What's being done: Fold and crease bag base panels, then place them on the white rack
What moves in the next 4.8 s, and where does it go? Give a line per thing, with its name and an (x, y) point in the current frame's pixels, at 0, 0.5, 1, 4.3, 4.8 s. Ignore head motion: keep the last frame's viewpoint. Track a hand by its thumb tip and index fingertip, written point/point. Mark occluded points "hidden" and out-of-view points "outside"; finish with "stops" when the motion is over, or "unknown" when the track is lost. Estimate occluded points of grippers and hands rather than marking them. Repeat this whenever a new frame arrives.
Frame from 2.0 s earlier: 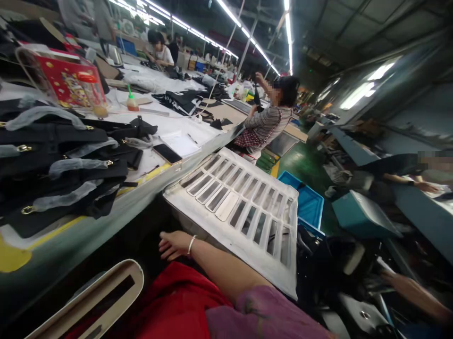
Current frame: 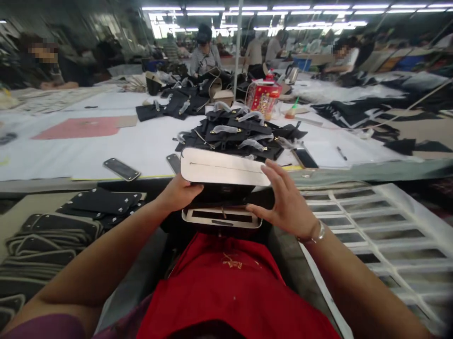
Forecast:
cream oblong bag-shaping insert: (225, 169) (216, 186) (208, 205) (228, 221) (226, 215)
black bag body with beige lining: (222, 218) (222, 218) (222, 218) (229, 225) (226, 219)
left hand: (205, 185)/(212, 175) (197, 195)/(205, 190) (177, 195)/(179, 188) (191, 204)/(202, 208) (189, 198)/(196, 211)
right hand: (251, 207)/(260, 170) (239, 204)/(236, 174) (225, 219)/(218, 194) unknown

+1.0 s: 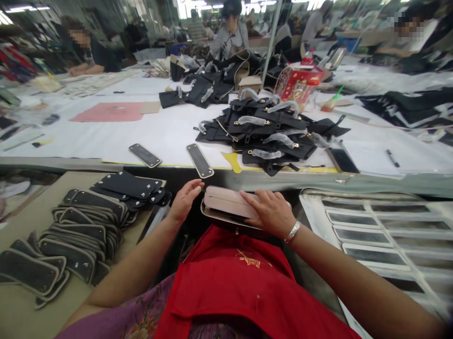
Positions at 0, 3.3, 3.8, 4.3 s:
cream oblong bag-shaping insert: (231, 202) (248, 220) (247, 214) (242, 214)
black bag body with beige lining: (228, 221) (250, 227) (249, 222) (243, 218)
left hand: (201, 189)/(202, 181) (211, 197)/(222, 204) (210, 193)/(216, 206) (210, 202)/(204, 210)

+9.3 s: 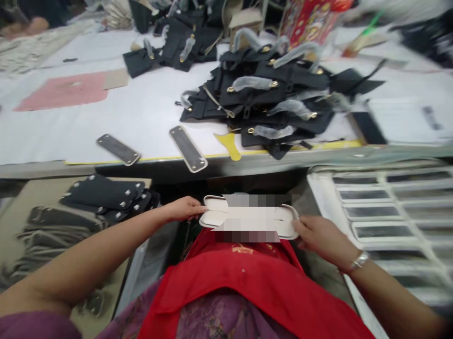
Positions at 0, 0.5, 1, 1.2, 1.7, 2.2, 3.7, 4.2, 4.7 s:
cream oblong bag-shaping insert: (248, 218) (243, 219) (242, 216) (241, 218) (244, 218) (246, 220) (256, 226) (254, 224) (251, 222)
black bag body with beige lining: (248, 225) (242, 225) (242, 224) (241, 225) (244, 226) (247, 229) (257, 236) (253, 234) (249, 233)
left hand: (209, 209)/(195, 218) (211, 212)/(194, 218) (208, 209)/(194, 217) (208, 210)/(194, 219) (211, 210)/(195, 219) (207, 209)/(194, 218) (260, 214)/(266, 214) (259, 214)/(263, 212) (251, 213)/(255, 214)

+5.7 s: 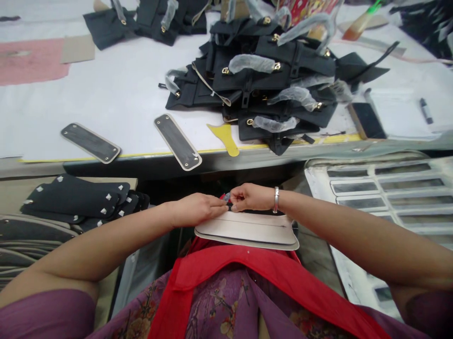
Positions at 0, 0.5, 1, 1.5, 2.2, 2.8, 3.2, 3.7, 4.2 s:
cream oblong bag-shaping insert: (245, 228) (251, 233) (271, 262) (263, 259) (264, 248) (256, 223) (256, 223) (255, 226) (258, 227)
black bag body with beige lining: (245, 241) (248, 242) (254, 248) (247, 244) (247, 236) (247, 226) (247, 225) (247, 227) (249, 229)
left hand: (219, 215)/(227, 214) (211, 215)/(218, 211) (243, 242)/(248, 224) (265, 251)/(264, 247) (264, 239)/(259, 239) (264, 234)/(259, 233) (254, 231)/(253, 230) (248, 229)/(245, 233) (238, 236)/(236, 230)
right hand: (232, 211)/(239, 207) (233, 211)/(238, 207) (293, 244)/(288, 230) (292, 255)/(288, 253) (286, 242)/(291, 260) (274, 235)/(267, 244) (264, 229)/(257, 238) (257, 230)/(251, 239) (249, 228)/(243, 237)

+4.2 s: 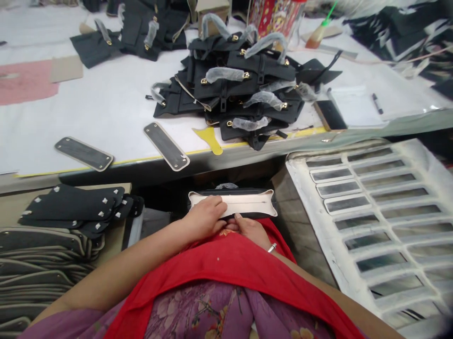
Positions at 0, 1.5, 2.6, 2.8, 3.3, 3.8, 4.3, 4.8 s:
cream oblong bag-shaping insert: (232, 203) (210, 202) (256, 223) (255, 236) (249, 241) (249, 241) (256, 218) (253, 214)
black bag body with beige lining: (233, 213) (224, 210) (240, 222) (241, 225) (246, 243) (236, 236) (250, 226) (248, 225)
yellow plastic scraper: (209, 139) (209, 139) (209, 139) (209, 139) (207, 137) (262, 215) (286, 206) (280, 205)
left hand: (224, 220)/(222, 216) (199, 210)/(196, 212) (211, 220)/(213, 220) (205, 215)/(205, 208) (218, 152)/(221, 147) (270, 277)/(282, 263) (288, 185)/(287, 196) (281, 175)/(277, 197)
right hand: (234, 214)/(229, 222) (205, 212)/(198, 222) (268, 215)/(263, 227) (262, 227)/(257, 241) (297, 234)/(281, 241) (289, 208)/(274, 215) (300, 198)/(298, 209) (282, 185)/(283, 197)

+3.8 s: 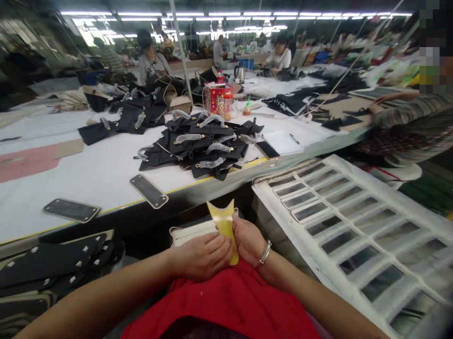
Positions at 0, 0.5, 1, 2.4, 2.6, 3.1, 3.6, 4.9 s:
cream oblong bag-shaping insert: (195, 233) (216, 227) (216, 226) (216, 232) (215, 231) (206, 232) (219, 226) (208, 234)
black bag body with beige lining: (195, 237) (217, 239) (217, 239) (215, 245) (215, 244) (208, 245) (219, 236) (208, 238)
yellow plastic scraper: (224, 226) (250, 219) (247, 221) (247, 223) (247, 220) (236, 217) (241, 190) hidden
left hand: (223, 264)/(231, 252) (236, 198)/(242, 208) (233, 193)/(238, 211) (231, 213)/(230, 224) (230, 214)/(230, 222) (225, 216)/(225, 220) (220, 233)/(214, 213) (243, 232)/(238, 209)
right hand: (234, 212)/(225, 219) (250, 206)/(255, 217) (237, 201)/(244, 211) (229, 210)/(236, 215) (227, 210)/(234, 215) (218, 212)/(227, 214) (226, 192)/(234, 192) unknown

